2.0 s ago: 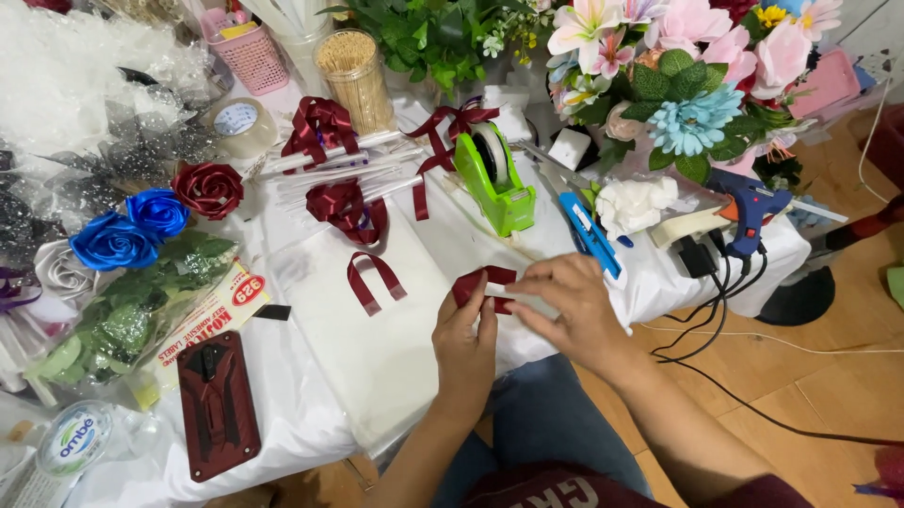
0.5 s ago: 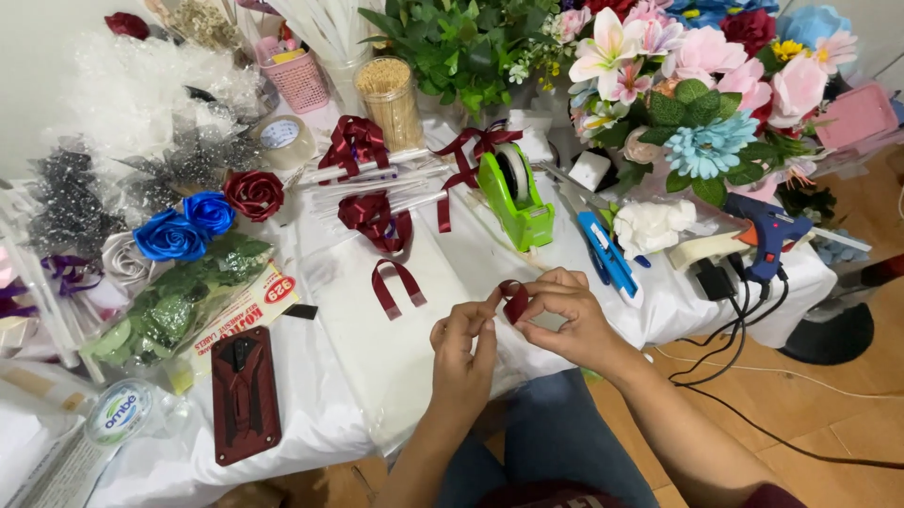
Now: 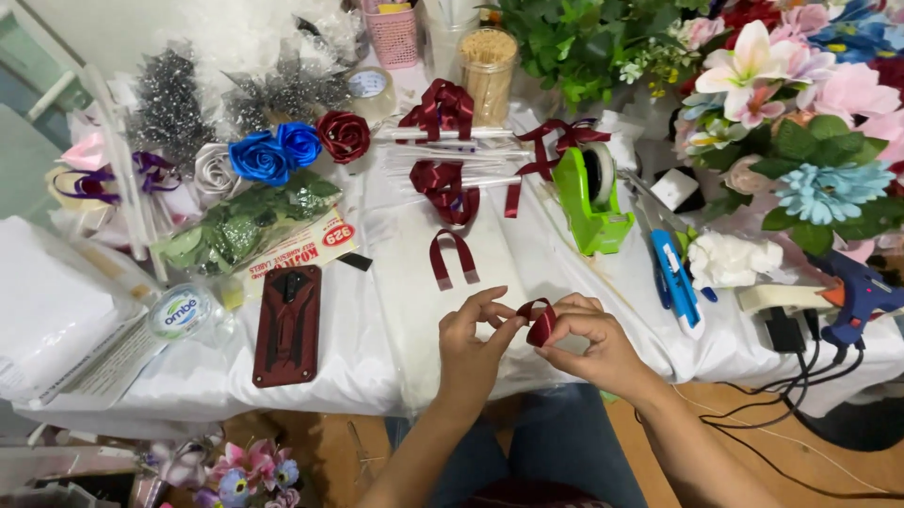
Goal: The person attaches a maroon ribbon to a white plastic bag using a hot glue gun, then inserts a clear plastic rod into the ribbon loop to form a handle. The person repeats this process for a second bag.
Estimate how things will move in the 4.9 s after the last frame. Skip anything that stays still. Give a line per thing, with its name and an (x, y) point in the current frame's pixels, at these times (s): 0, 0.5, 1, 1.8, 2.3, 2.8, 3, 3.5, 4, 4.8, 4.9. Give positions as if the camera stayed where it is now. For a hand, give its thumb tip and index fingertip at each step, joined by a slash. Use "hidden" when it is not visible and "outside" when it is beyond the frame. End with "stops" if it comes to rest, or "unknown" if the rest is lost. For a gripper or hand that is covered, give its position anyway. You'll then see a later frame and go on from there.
maroon satin ribbon loop: (538, 317) (477, 307) (445, 257) (441, 247) stops
left hand: (523, 320)/(508, 293) (462, 317)/(455, 313) (443, 285)/(440, 276) (432, 270)/(420, 253) (436, 273)/(435, 268) (438, 284)/(434, 262) (439, 284)/(434, 262) (435, 278)/(429, 259) (464, 311)/(436, 282) stops
right hand: (536, 350)/(542, 351) (495, 331)/(497, 330) (468, 271)/(470, 269) (466, 270)/(466, 255) (464, 270)/(460, 266) (464, 273)/(460, 263) (465, 278)/(461, 265) (469, 274)/(464, 258) (490, 294)/(472, 280) (483, 293)/(464, 278) (483, 290)/(463, 277)

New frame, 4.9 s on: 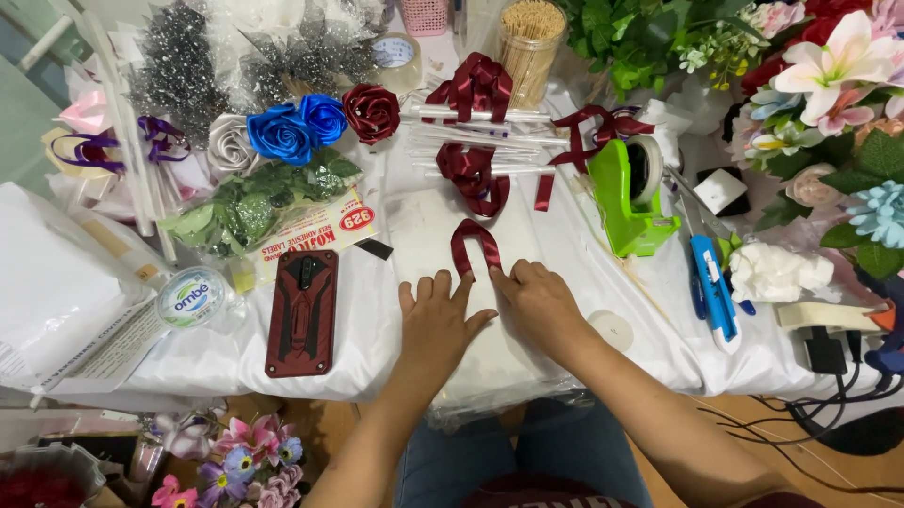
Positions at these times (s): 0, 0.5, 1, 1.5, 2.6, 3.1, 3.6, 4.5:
maroon satin ribbon loop: (475, 238) (457, 151) stops
clear plastic bag: (492, 333) (492, 333) (492, 333) (497, 333) (483, 294) (478, 288) (482, 288) (477, 275)
left hand: (495, 310)/(466, 278) (443, 311)/(426, 272) (445, 310)/(428, 266) (448, 305)/(458, 286) (495, 375)/(488, 330) (499, 397)/(492, 351) (460, 377)/(469, 370) (434, 360)/(445, 352)
right hand: (516, 289)/(495, 273) (575, 330)/(564, 299) (630, 327)/(633, 294) (562, 355)/(564, 315) (539, 284)/(552, 239) (585, 367)/(555, 358) (572, 353)/(564, 343) (563, 337)/(551, 332)

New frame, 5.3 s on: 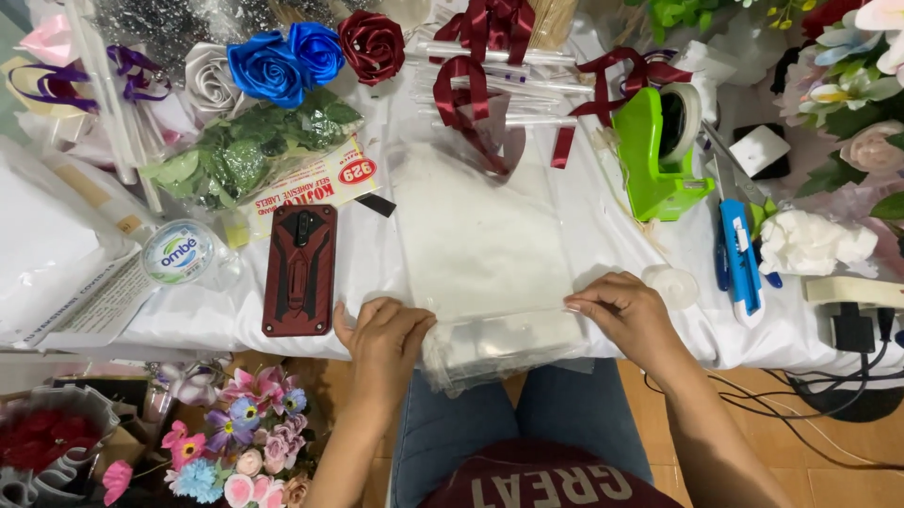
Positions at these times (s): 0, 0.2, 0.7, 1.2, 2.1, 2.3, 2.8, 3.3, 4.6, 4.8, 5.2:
left hand: (431, 317)/(431, 319) (431, 312)/(428, 314) (428, 308)/(425, 314) (435, 295)/(429, 297) (429, 316)/(436, 312) (438, 310)/(438, 315) (450, 320)/(451, 305) (480, 314)/(499, 307) (478, 314)/(473, 315) (476, 311)/(474, 311) (471, 314)/(468, 316)
right hand: (571, 302)/(569, 302) (569, 296)/(570, 296) (575, 299)/(574, 300) (563, 285)/(562, 283) (560, 304)/(558, 302) (557, 301)/(559, 301) (557, 299)/(559, 299) (549, 319)/(547, 292) (528, 302)/(536, 301) (531, 302)/(541, 302) (547, 304)/(549, 302)

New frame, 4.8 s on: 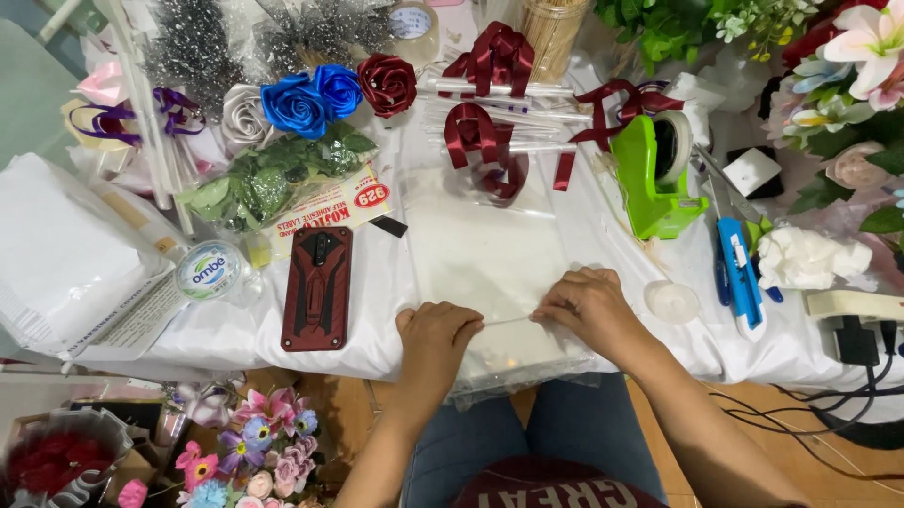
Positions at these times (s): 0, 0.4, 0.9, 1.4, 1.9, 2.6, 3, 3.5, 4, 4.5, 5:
left hand: (483, 324)/(481, 324) (478, 326)/(475, 328) (450, 327)/(449, 328) (447, 324)/(446, 321) (439, 344)/(458, 330) (434, 326)/(441, 335) (447, 316)/(449, 316) (431, 329)/(451, 330) (451, 318)/(457, 322) (454, 323)/(458, 336) (457, 332)/(481, 334)
right hand: (535, 314)/(545, 314) (550, 316)/(552, 314) (557, 312)/(556, 309) (558, 306)/(560, 304) (560, 311)/(553, 310) (565, 308)/(556, 308) (561, 301)/(559, 298) (552, 306)/(552, 306) (555, 304)/(554, 303) (544, 318)/(546, 312) (548, 320)/(543, 318)

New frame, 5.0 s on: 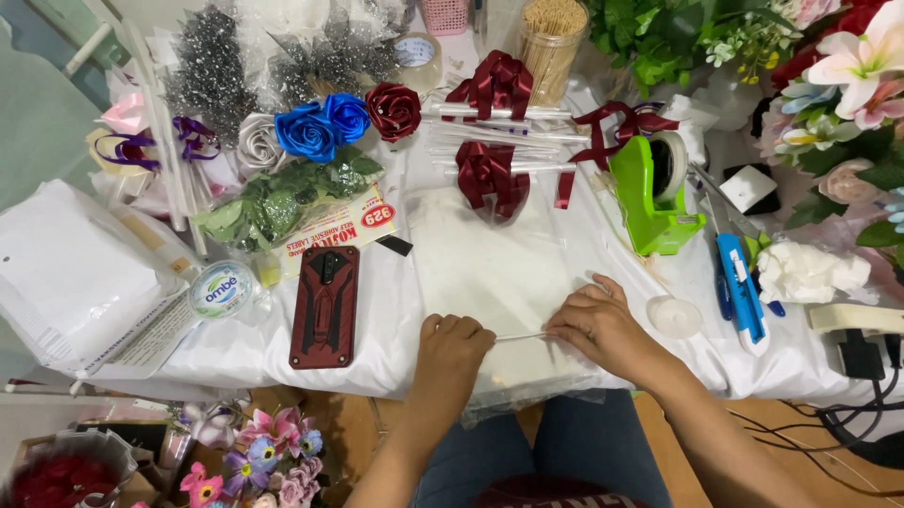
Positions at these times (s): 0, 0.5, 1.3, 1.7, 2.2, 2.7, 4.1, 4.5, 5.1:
clear plastic bag: (496, 275) (497, 275) (511, 286) (516, 284) (519, 279) (517, 275) (523, 311) (530, 307) (527, 299)
left hand: (462, 349)/(486, 350) (474, 345)/(485, 346) (470, 357)/(496, 358) (464, 367)/(502, 336) (497, 336)/(513, 322) (511, 333)/(507, 300) (526, 365)/(521, 327) (538, 357)/(520, 311) (542, 355)/(518, 299)
right hand: (552, 335)/(547, 333) (531, 339)/(530, 332) (541, 348)/(540, 342) (541, 339)/(537, 327) (538, 337)/(529, 321) (530, 334)/(527, 297) (547, 337)/(540, 330) (546, 346)/(538, 323) (553, 335)/(574, 284)

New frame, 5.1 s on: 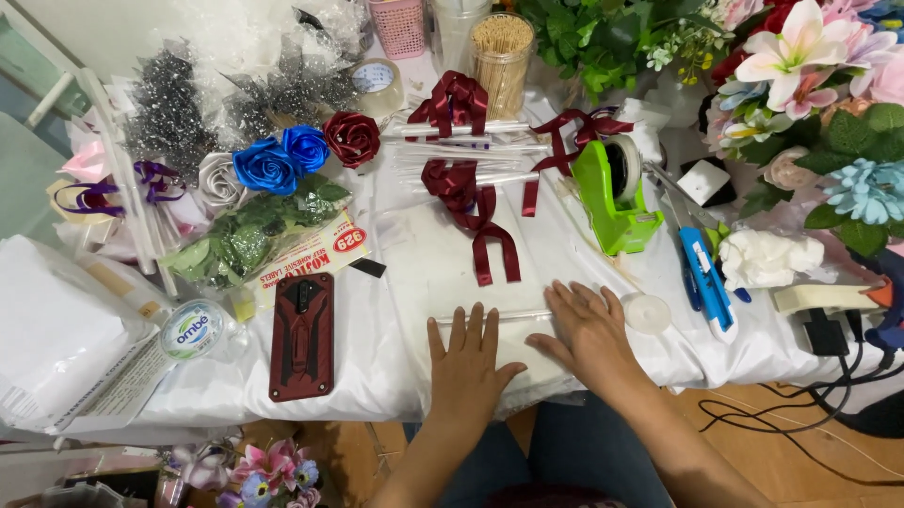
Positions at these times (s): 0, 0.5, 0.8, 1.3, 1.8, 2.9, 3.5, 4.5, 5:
maroon satin ribbon loop: (494, 248) (494, 248) (494, 248) (494, 248) (499, 248) (514, 283) (520, 280) (505, 272) (485, 267)
clear plastic bag: (503, 310) (503, 306) (501, 298) (506, 293) (496, 291) (487, 331) (496, 326) (496, 326) (492, 317)
left hand: (523, 365)/(494, 312) (523, 356)/(492, 300) (508, 348)/(480, 303) (493, 329)/(478, 293) (487, 317)/(484, 303) (484, 333)/(485, 310) (449, 315)/(448, 292) (438, 319)/(431, 298) (429, 321)/(378, 301)
right hand: (531, 344)/(547, 292) (522, 326)/(517, 311) (522, 313)/(517, 297) (538, 303)/(539, 277) (530, 300)/(529, 292) (557, 349)/(557, 287) (566, 333)/(554, 317) (574, 313)/(571, 284) (579, 330)/(583, 282)

